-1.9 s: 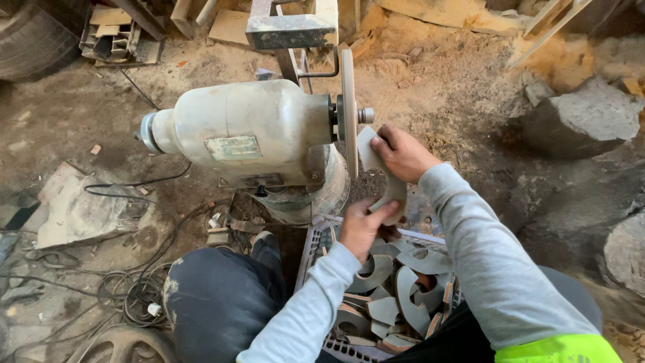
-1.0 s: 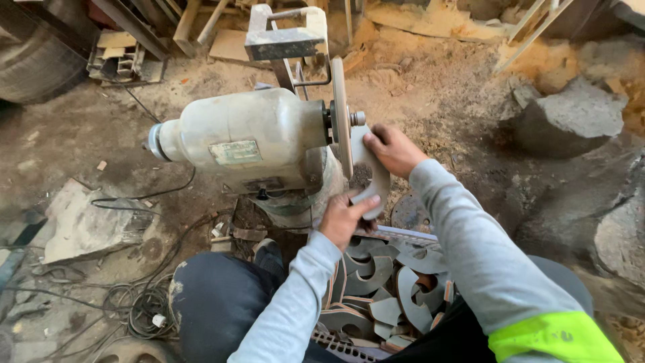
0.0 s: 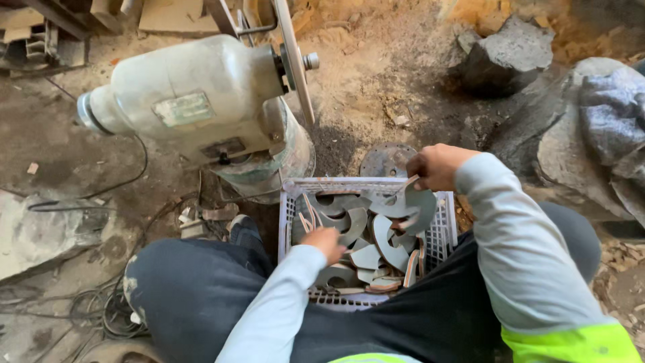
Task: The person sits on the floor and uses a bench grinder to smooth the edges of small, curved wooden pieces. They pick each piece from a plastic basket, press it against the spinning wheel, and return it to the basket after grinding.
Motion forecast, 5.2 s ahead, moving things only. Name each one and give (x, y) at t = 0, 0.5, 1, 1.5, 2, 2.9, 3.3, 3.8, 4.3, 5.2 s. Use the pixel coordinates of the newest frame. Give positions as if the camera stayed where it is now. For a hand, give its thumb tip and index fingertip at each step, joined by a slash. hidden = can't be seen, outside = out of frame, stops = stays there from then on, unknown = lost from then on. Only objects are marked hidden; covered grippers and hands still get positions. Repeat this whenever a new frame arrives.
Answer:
curved gray wooden piece: (422, 207) (408, 197) (408, 197) (400, 200) (405, 197) (400, 180) (396, 159) stops
curved gray wooden piece: hidden hidden (367, 255) (338, 231) (339, 219) (345, 181) (359, 156) (354, 130) (347, 124) (356, 144)
left hand: (345, 250)/(340, 242) (394, 258)/(397, 252) (364, 269)/(350, 258) (340, 243)/(317, 242) (337, 224)/(316, 230) (336, 179)/(349, 193) (345, 153)/(364, 159) (374, 145)/(383, 150) (366, 138)/(377, 141) (367, 173)/(359, 180)
right hand: (417, 190)/(411, 182) (405, 171)/(406, 166) (412, 124)/(414, 114) (395, 228)/(393, 212) (389, 219)/(383, 197) (405, 173)/(403, 165) (358, 120)/(358, 119) (344, 95)/(346, 99) (336, 88)/(338, 93) (361, 121)/(355, 116)

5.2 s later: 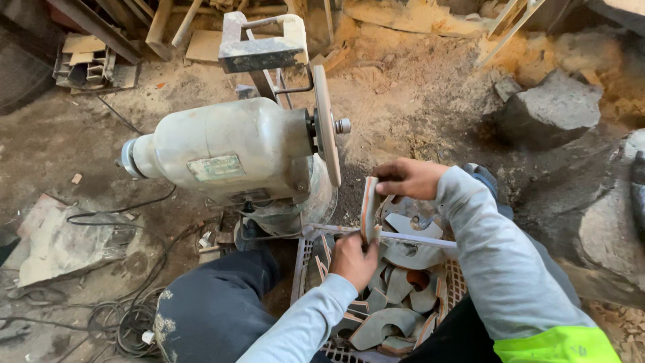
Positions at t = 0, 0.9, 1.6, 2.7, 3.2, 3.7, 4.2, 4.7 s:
curved gray wooden piece: (370, 210) (364, 193) (369, 212) (362, 186) (363, 197) (371, 209) (362, 186) (362, 180)
left hand: (379, 241)/(370, 245) (383, 211)/(393, 211) (382, 243)/(377, 244) (381, 204)/(392, 206) (385, 220)/(394, 221) (387, 237)/(385, 238) (382, 207)/(392, 207) (380, 197)/(391, 199)
right hand: (377, 190)/(372, 178) (354, 155)/(356, 158) (375, 188)/(371, 183) (352, 149)/(353, 155) (354, 163)/(355, 165) (370, 178)/(368, 171) (353, 150)/(356, 156) (352, 141)/(352, 146)

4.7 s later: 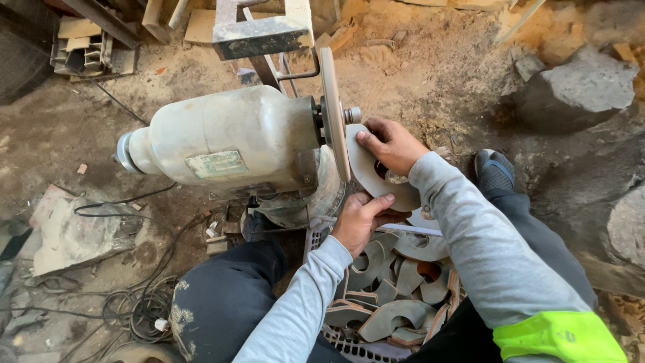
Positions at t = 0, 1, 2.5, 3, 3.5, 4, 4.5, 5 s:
curved gray wooden piece: (370, 176) (386, 217) (369, 185) (370, 175) (373, 189) (384, 215) (380, 227) (376, 235)
left hand: (389, 197)/(402, 197) (376, 253)/(371, 244) (390, 205)/(402, 206) (388, 192)/(399, 195) (392, 214)/(403, 217) (370, 247)/(368, 241) (376, 253)/(373, 257) (366, 232)/(382, 234)
right hand: (358, 134)/(359, 139) (405, 199)/(392, 197) (361, 143)/(364, 150) (360, 133)/(363, 139) (363, 151)/(367, 153) (413, 204)/(401, 198) (414, 205)/(405, 207) (414, 282)/(391, 232)

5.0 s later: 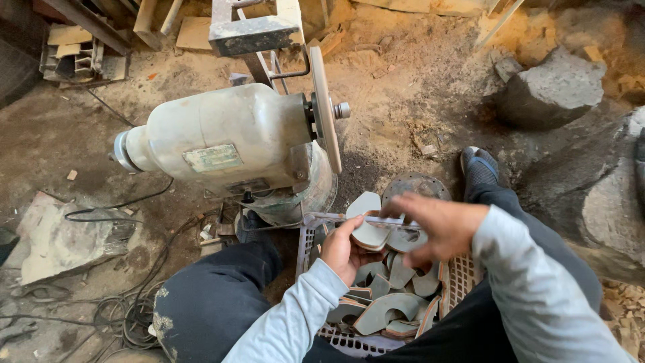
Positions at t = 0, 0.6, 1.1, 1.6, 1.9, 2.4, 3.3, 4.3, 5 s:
curved gray wooden piece: (367, 222) (385, 207) (388, 191) (383, 175) (383, 174) (383, 177) (383, 177) (384, 190) (383, 172)
left hand: (357, 220)/(372, 221) (405, 235)/(376, 207) (399, 211)/(407, 200) (398, 191)/(409, 186) (396, 191)/(406, 186) (397, 198)/(407, 191) (398, 194)/(407, 195) (394, 215)/(394, 219) (397, 192)/(406, 191)
right hand: (402, 260)/(381, 216) (392, 191)/(410, 192) (370, 149)/(365, 156) (351, 136)/(355, 134) (349, 136)/(354, 133) (348, 141)/(354, 138) (350, 139)/(357, 140) (365, 158)/(365, 158) (349, 135)/(351, 135)

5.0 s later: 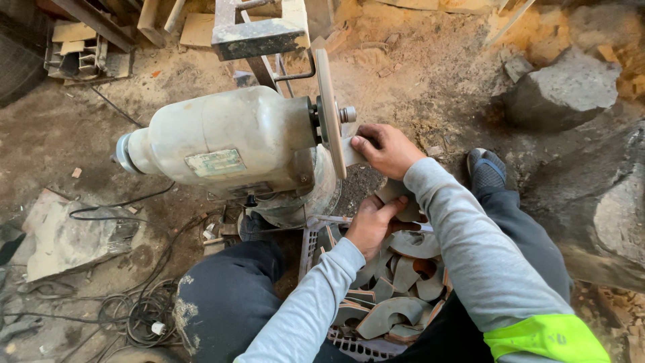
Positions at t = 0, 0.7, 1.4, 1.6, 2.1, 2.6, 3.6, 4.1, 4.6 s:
curved gray wooden piece: (389, 179) (395, 192) (388, 177) (390, 184) (384, 200) (390, 183) (385, 213) (389, 180) (392, 205)
left hand: (403, 200)/(412, 199) (404, 217)/(404, 220) (400, 194)/(411, 192) (406, 211)/(412, 212) (393, 230)/(385, 220) (407, 203)/(415, 203) (375, 244)/(368, 228) (401, 199)/(407, 200) (404, 233)/(399, 228)
right hand: (354, 141)/(356, 139) (364, 155)/(364, 157) (353, 137)/(353, 136) (354, 151)/(354, 146) (381, 173)/(371, 170) (359, 142)/(362, 144) (403, 196)/(387, 193) (354, 136)/(361, 141) (365, 180)/(366, 175)

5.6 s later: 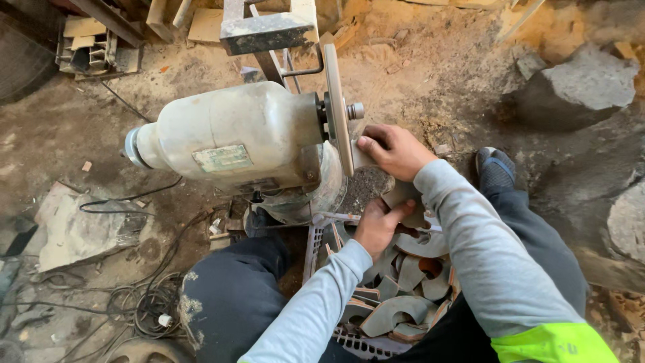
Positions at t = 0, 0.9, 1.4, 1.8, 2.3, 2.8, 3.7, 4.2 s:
curved gray wooden piece: (395, 183) (400, 197) (391, 180) (403, 142) (403, 140) (400, 145) (365, 157) (366, 150)
left hand: (410, 204)/(418, 204) (424, 234)/(393, 210) (439, 196)/(435, 189) (429, 148)/(429, 131) (427, 142)/(438, 134) (409, 159)/(434, 145) (389, 190)/(400, 187) (377, 184)/(388, 191)
right hand: (362, 143)/(363, 141) (388, 184)/(401, 164) (384, 163)/(393, 167) (367, 152)/(375, 143) (365, 152)/(374, 143) (363, 148)/(375, 140) (362, 148)/(376, 142) (363, 136)/(375, 136)

